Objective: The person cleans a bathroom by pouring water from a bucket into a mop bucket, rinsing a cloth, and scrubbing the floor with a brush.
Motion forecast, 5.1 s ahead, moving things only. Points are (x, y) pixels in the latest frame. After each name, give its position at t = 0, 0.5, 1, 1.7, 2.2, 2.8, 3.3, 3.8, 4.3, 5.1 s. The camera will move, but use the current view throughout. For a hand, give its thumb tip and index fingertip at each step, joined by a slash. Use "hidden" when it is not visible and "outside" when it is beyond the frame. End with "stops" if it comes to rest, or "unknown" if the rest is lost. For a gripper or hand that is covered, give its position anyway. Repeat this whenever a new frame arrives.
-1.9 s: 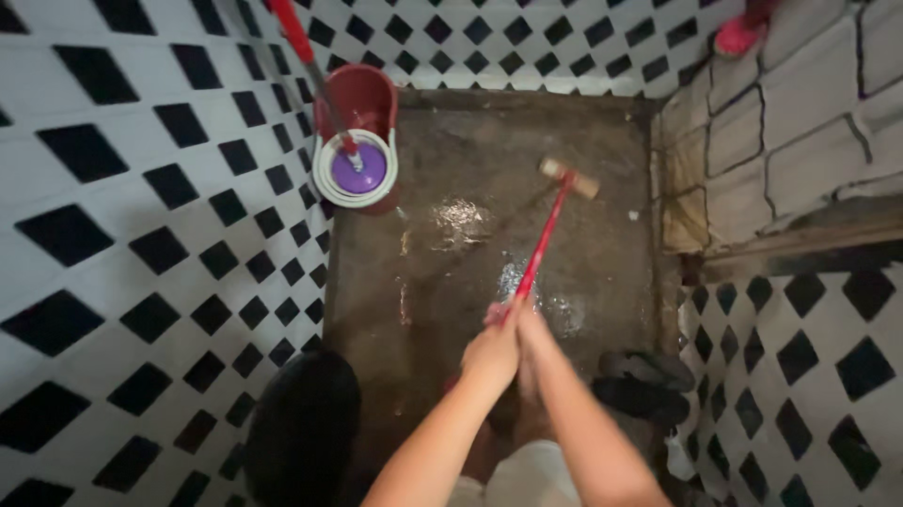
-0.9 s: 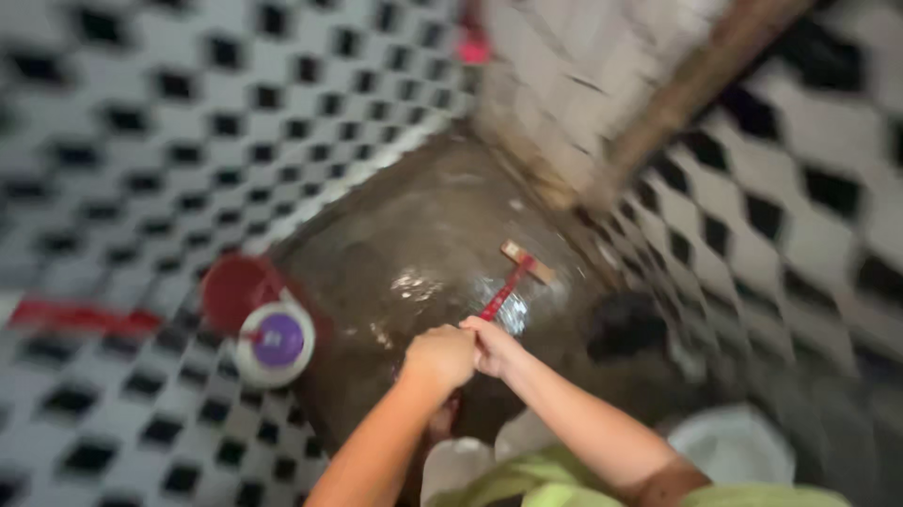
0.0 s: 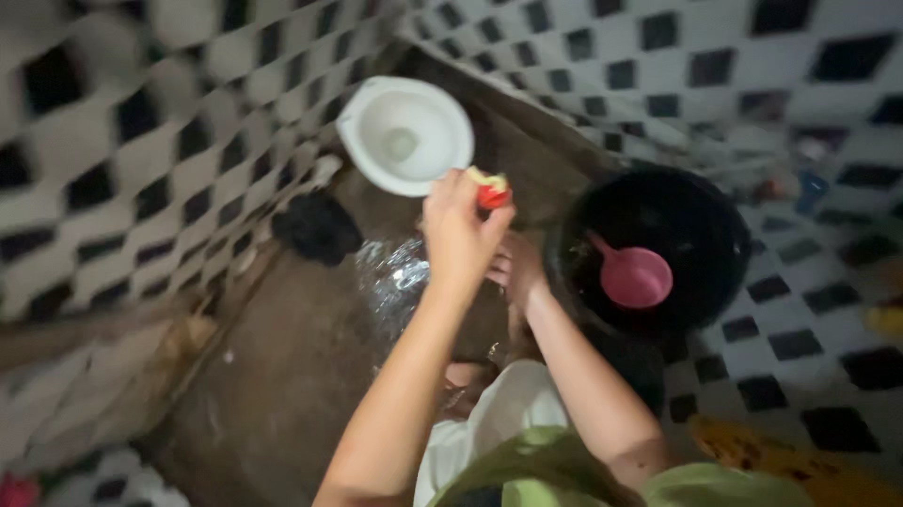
red long-handled scrub brush: (494, 200) (602, 157) (615, 146) (606, 152) (419, 256) outside outside (255, 505) (253, 487) outside
pink plastic water dipper: (634, 276) (634, 276) (647, 269) (641, 226) (559, 216) (296, 400) (182, 498) (114, 500) (149, 462) (125, 483)
left hand: (506, 205)/(488, 188) (664, 141)/(657, 133) (674, 133)/(671, 121) (625, 152)/(617, 147) (415, 234)/(414, 250) outside outside (261, 494)/(257, 499) (300, 443)/(313, 459) (296, 458)/(302, 471)
right hand: (506, 234)/(492, 233) (592, 253)/(584, 248) (599, 244)/(596, 237) (604, 272)/(610, 279) (582, 280)/(590, 277) (394, 371)/(400, 359) (261, 429)/(266, 413) (209, 413)/(205, 404) (233, 377)/(228, 366) (204, 423)/(201, 417)

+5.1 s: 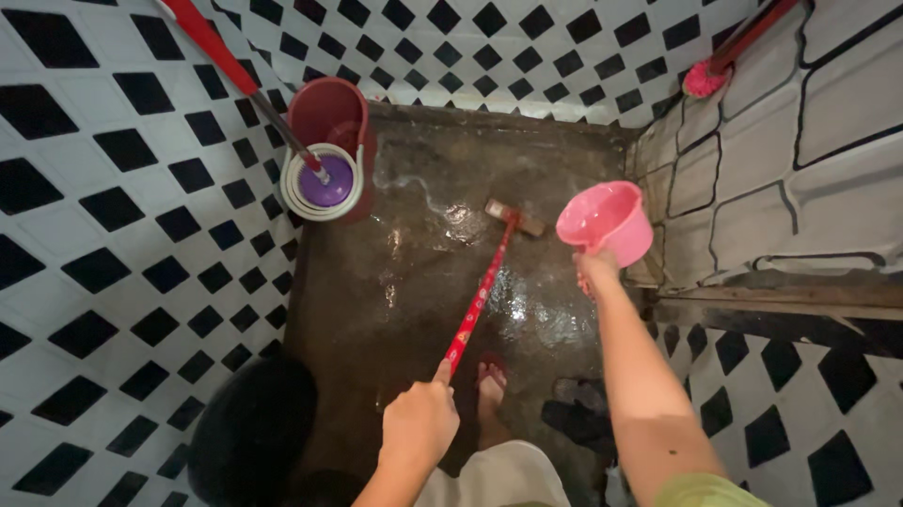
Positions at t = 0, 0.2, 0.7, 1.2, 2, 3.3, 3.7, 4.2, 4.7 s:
red long-handled scrub brush: (484, 289) (488, 277) (511, 268) (546, 263) (527, 251) (394, 234) (404, 239) (446, 280) (467, 319)
pink plastic water dipper: (604, 224) (616, 215) (614, 299) (631, 327) (628, 319) (543, 206) (571, 262) (589, 301) (629, 364)
left hand: (454, 391)/(446, 362) (471, 338)/(467, 334) (479, 347)/(477, 324) (507, 345)/(510, 320) (481, 328)/(482, 305) (405, 319)/(395, 302) (406, 318)/(399, 301) (421, 370)/(420, 340) (419, 411)/(422, 384)
right hand: (575, 255)/(580, 261) (587, 253)/(593, 261) (591, 346)/(600, 354) (606, 377)/(613, 389) (610, 366)/(615, 371) (530, 272)/(539, 267) (559, 320)/(566, 319) (565, 350)/(573, 357) (593, 404)/(603, 416)

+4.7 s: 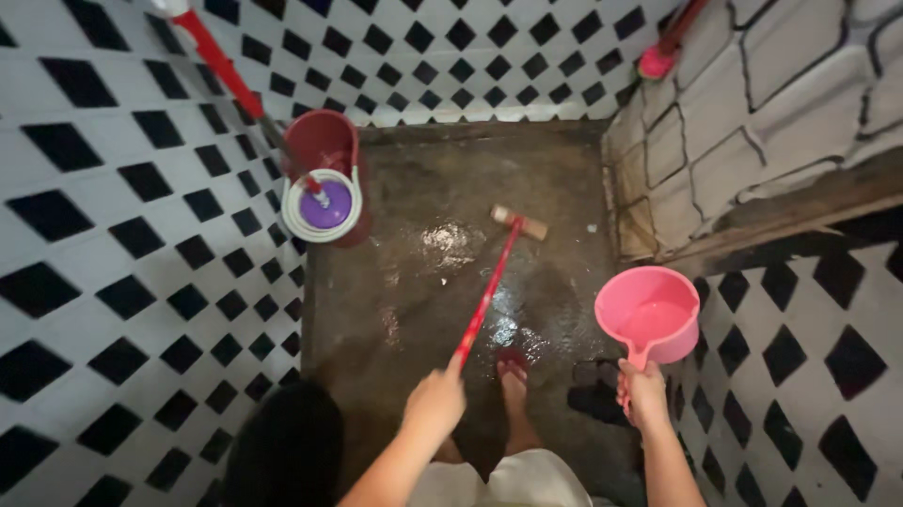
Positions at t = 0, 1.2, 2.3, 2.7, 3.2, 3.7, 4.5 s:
red long-handled scrub brush: (490, 292) (563, 305) (505, 297) (459, 239) (412, 286) (378, 314) (398, 319)
pink plastic water dipper: (646, 314) (693, 334) (646, 293) (610, 288) (570, 290) (513, 312) (525, 308)
left hand: (459, 385)/(457, 361) (542, 404)/(533, 374) (495, 391)/(485, 367) (474, 303)/(461, 291) (426, 371)/(417, 355) (379, 408)/(368, 380) (387, 425)/(381, 395)
right hand: (621, 359)/(632, 369) (683, 390)/(692, 403) (657, 346)/(666, 351) (625, 343)/(634, 349) (582, 345)/(591, 350) (524, 367)/(531, 372) (527, 363)/(536, 370)

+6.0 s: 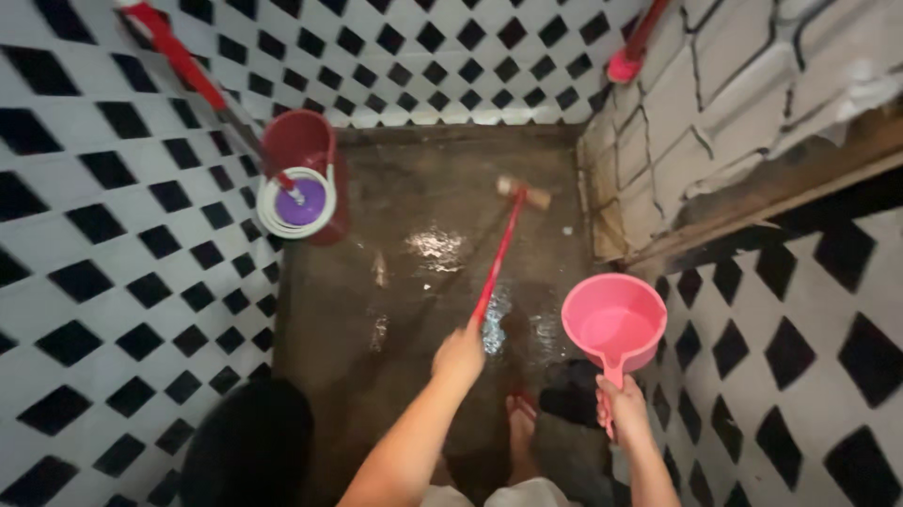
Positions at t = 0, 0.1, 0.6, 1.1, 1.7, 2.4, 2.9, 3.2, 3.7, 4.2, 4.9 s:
red long-handled scrub brush: (498, 263) (529, 222) (544, 252) (542, 293) (473, 285) (393, 313) (352, 269) (341, 296) (357, 293) (397, 248) (449, 268)
pink plastic water dipper: (614, 323) (627, 322) (659, 312) (650, 309) (625, 295) (545, 290) (481, 294) (474, 300) (493, 306) (512, 296) (554, 338)
left hand: (477, 337)/(472, 313) (512, 277)/(506, 277) (523, 329)/(520, 306) (517, 391)/(507, 361) (456, 379)/(447, 354) (400, 413)/(385, 390) (364, 346)/(350, 324) (336, 382)/(328, 359) (347, 381)/(340, 357) (386, 303)/(388, 306) (421, 344)/(425, 326)
right hand: (600, 378)/(608, 384) (613, 375)/(621, 386) (651, 366)/(658, 378) (649, 370)/(656, 374) (631, 353)/(639, 358) (558, 342)/(566, 344) (487, 350)/(496, 360) (474, 356)/(482, 365) (487, 363)/(494, 368) (503, 351)/(509, 357) (532, 397)/(538, 406)

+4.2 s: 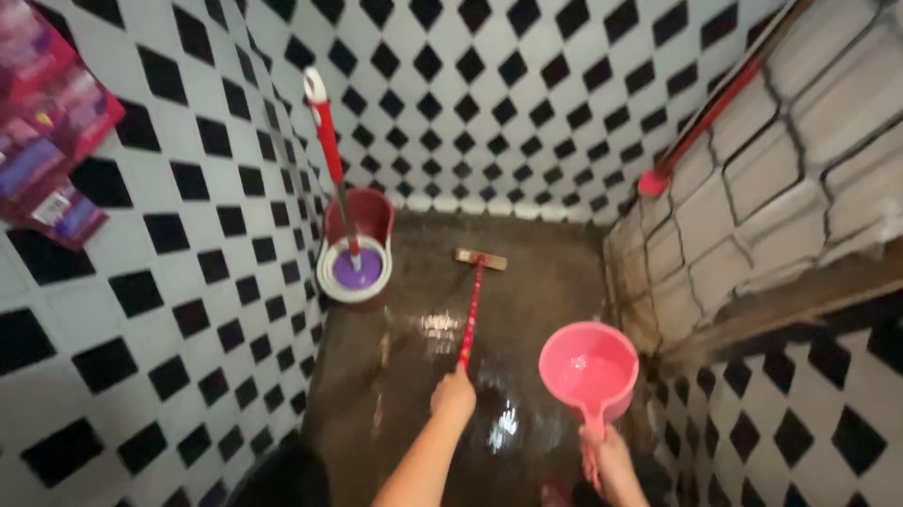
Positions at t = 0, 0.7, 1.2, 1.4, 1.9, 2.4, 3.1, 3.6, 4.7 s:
red long-handled scrub brush: (471, 318) (524, 341) (570, 334) (572, 341) (581, 296) (556, 347) (480, 357) (458, 369) (422, 286)
pink plastic water dipper: (588, 370) (631, 414) (641, 395) (658, 390) (677, 387) (668, 384) (631, 354) (597, 351) (571, 341)
left hand: (460, 370)/(457, 374) (497, 414)/(497, 396) (542, 396)/(542, 382) (541, 414)/(540, 398) (547, 357)/(544, 341) (533, 431)/(527, 406) (468, 449)/(458, 425) (449, 464)/(439, 435) (426, 350)/(416, 334)
right hand: (581, 425)/(586, 432) (614, 474)/(619, 485) (631, 451)/(637, 462) (647, 444)/(653, 453) (664, 441)/(667, 452) (660, 435)/(665, 442) (634, 410)/(640, 416) (606, 403)/(614, 413) (576, 397)/(583, 406)

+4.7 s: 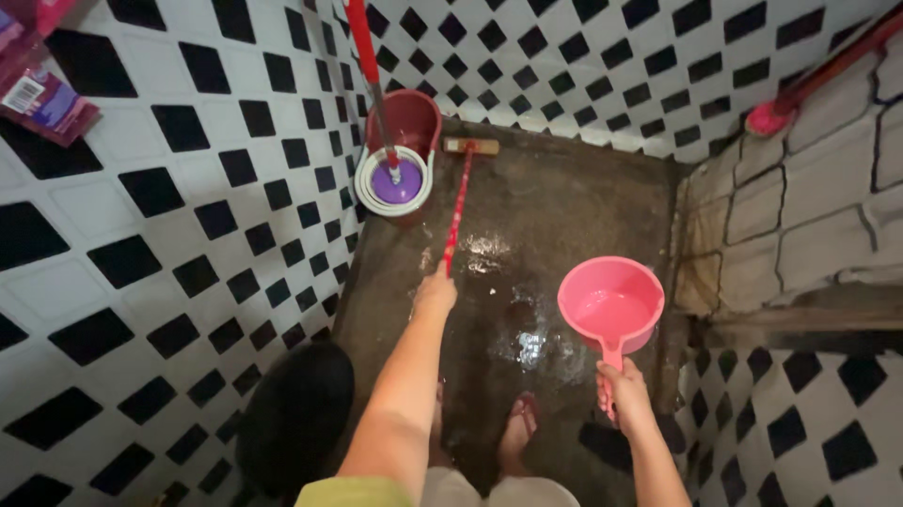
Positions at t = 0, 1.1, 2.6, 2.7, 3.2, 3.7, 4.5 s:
red long-handled scrub brush: (457, 215) (533, 307) (500, 281) (533, 306) (517, 314) (470, 354) (543, 471)
pink plastic water dipper: (611, 304) (646, 400) (517, 470) (513, 479) outside outside outside
left hand: (452, 284)/(445, 264) (452, 353)/(470, 336) (419, 243)/(443, 244) (455, 275)/(471, 275) (450, 266)/(463, 269) (406, 286)/(429, 298) (570, 469)/(582, 466)
right hand: (601, 363)/(607, 373) (603, 433)/(603, 443) (462, 440)/(453, 443) (457, 444)/(453, 449) (445, 462)/(434, 463) (388, 506)/outside outside

